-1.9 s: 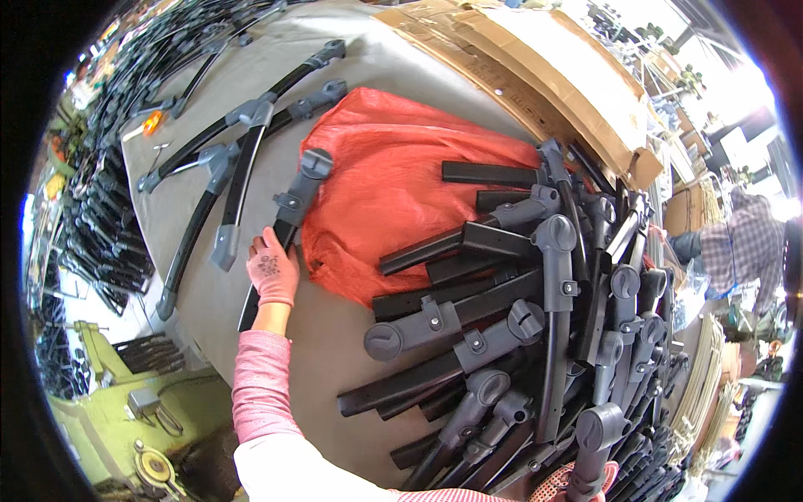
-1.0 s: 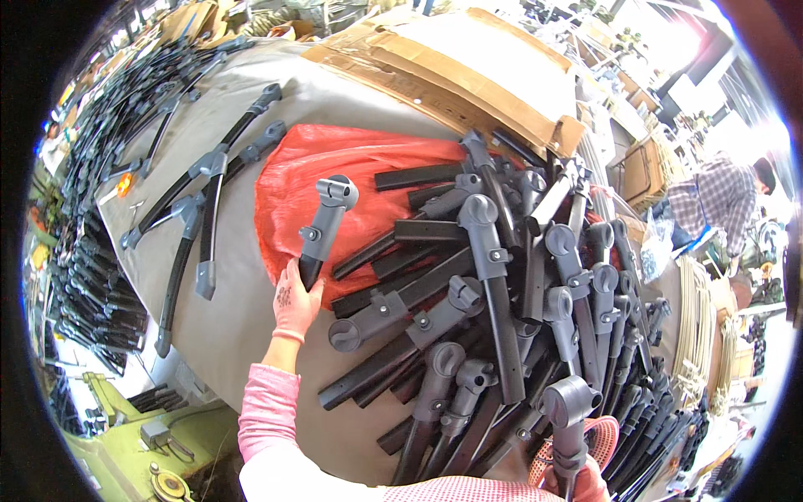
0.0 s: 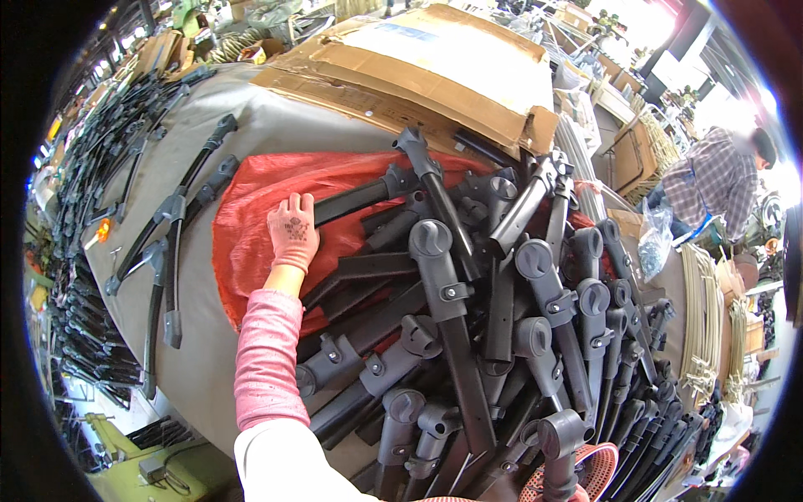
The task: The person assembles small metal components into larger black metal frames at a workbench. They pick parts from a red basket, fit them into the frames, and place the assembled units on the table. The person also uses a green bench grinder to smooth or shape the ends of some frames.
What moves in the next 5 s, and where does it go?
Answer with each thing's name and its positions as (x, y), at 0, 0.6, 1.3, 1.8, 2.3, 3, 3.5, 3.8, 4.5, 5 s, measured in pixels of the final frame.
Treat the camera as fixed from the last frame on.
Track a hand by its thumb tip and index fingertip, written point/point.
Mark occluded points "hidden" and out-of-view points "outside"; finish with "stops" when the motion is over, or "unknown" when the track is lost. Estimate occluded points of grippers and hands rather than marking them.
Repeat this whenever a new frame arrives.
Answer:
black tube with grey joint: (358, 198) (309, 254) (364, 299) (281, 299) stops
black tube with grey joint: (560, 462) (549, 450) (547, 462) (564, 457) (537, 483) outside outside outside outside hidden
left hand: (308, 219)/(306, 201) (269, 327)/(287, 319) (307, 381)/(312, 356) (272, 366)/(240, 351) (326, 415)/(331, 395) outside outside outside unknown
right hand: (551, 461)/(536, 458) (540, 439)/(524, 435) (541, 446)/(524, 439) (555, 446)/(538, 437) outside outside outside outside unknown

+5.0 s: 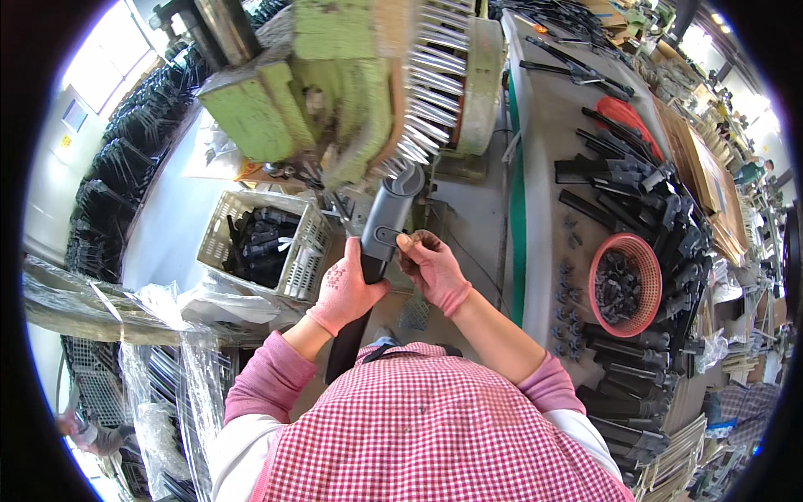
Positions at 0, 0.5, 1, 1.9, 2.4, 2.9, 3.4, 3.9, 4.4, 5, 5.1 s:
black tube with grey joint: (374, 261) (329, 242) (337, 240) (403, 228) (520, 223) (613, 436) stops
black tube with grey joint: hidden hidden hidden hidden hidden (639, 396) (652, 378) (599, 290) (574, 244) (456, 243) (432, 243)
small grey clip: (390, 236) (347, 213) (350, 214) hidden hidden hidden hidden hidden hidden hidden hidden
small grey clip: hidden hidden hidden hidden hidden hidden hidden hidden hidden (473, 256) (456, 253)
left hand: (385, 282)/(363, 248) (335, 251)/(314, 212) (341, 257)/(324, 228) (351, 303)/(349, 276) (457, 287)/(457, 270) (420, 287)/(420, 281) (504, 299)/(507, 296) (578, 283)/(585, 271) (545, 257)/(546, 245) (436, 271)/(436, 217) (421, 277)/(419, 225)
right hand: (409, 239)/(417, 242) (356, 212)/(358, 207) (358, 214)/(361, 223) (434, 194)/(429, 197) (509, 221)/(519, 217) (614, 314)/(625, 320) (606, 368)/(609, 364) (539, 372)/(547, 384) (543, 376)/(550, 381) (479, 280)/(479, 260) (465, 274)/(466, 253)

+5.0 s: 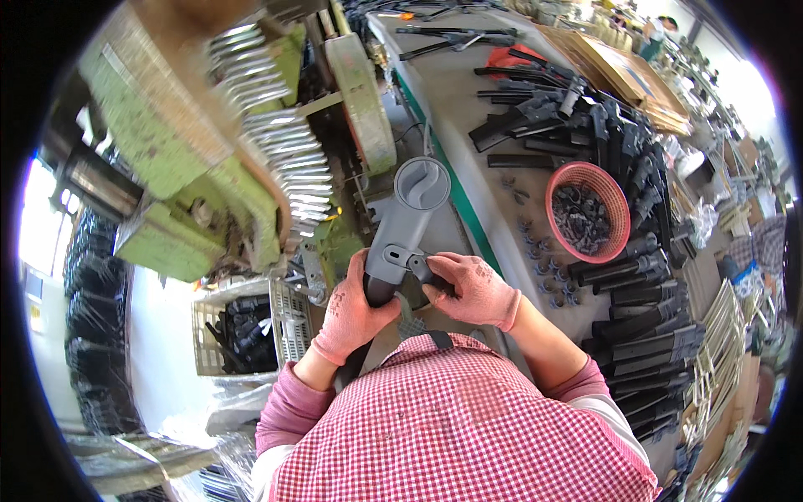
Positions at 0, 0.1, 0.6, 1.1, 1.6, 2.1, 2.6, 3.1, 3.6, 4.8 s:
black tube with grey joint: (389, 270) (369, 279) (324, 313) (278, 317) (276, 316) (283, 314) (285, 315) (272, 318) (439, 257) hidden
small grey clip: (419, 267) (403, 273) (352, 289) (301, 278) (299, 281) (294, 276) (317, 273) hidden hidden hidden
left hand: (394, 297)/(370, 248) (384, 309)/(359, 263) (353, 331)/(327, 299) (311, 320)/(281, 298) (306, 320)/(271, 298) (312, 315)/(288, 307) (320, 313)/(296, 305) (309, 311)/(287, 297) (343, 361)/(342, 340) (520, 304)/(529, 299)
right hand: (436, 287)/(428, 268) (420, 288)/(412, 268) (368, 283)/(368, 284) (315, 273)/(319, 271) (311, 272)/(310, 270) (302, 268)/(307, 270) (329, 272)/(331, 272) (316, 270)/(320, 274) (442, 226)/(444, 229) (646, 332)/(641, 340)

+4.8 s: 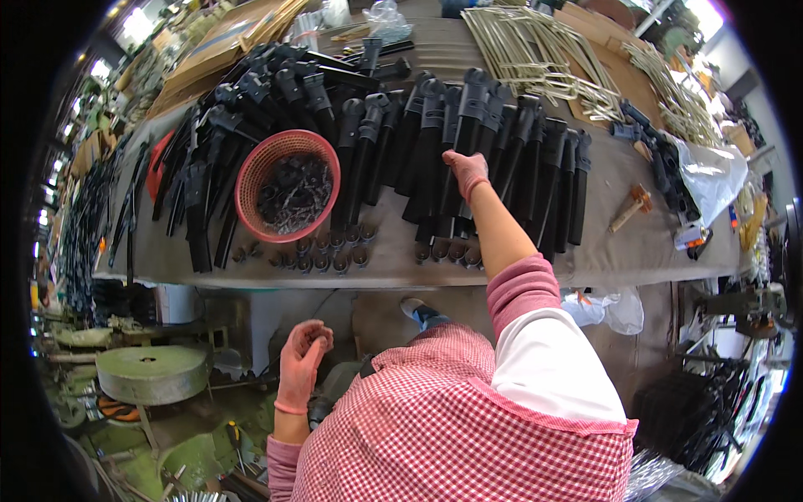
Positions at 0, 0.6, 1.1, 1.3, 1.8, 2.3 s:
black tube with grey joint: (464, 141) (307, 280) (293, 293) (248, 328) (262, 431) outside
small grey clip: hidden hidden (495, 263) (379, 283) (247, 418) (271, 488)
left hand: (321, 340)/(322, 326) (278, 236)/(305, 238) (321, 310)/(300, 294) (275, 340)/(222, 325) (288, 435)/(255, 436) (305, 495)/outside
right hand: (443, 154)/(453, 160) (470, 266)/(488, 259) (486, 269)/(490, 258) (388, 295)/(379, 283) (255, 412)/(262, 402) (268, 478)/(268, 475)

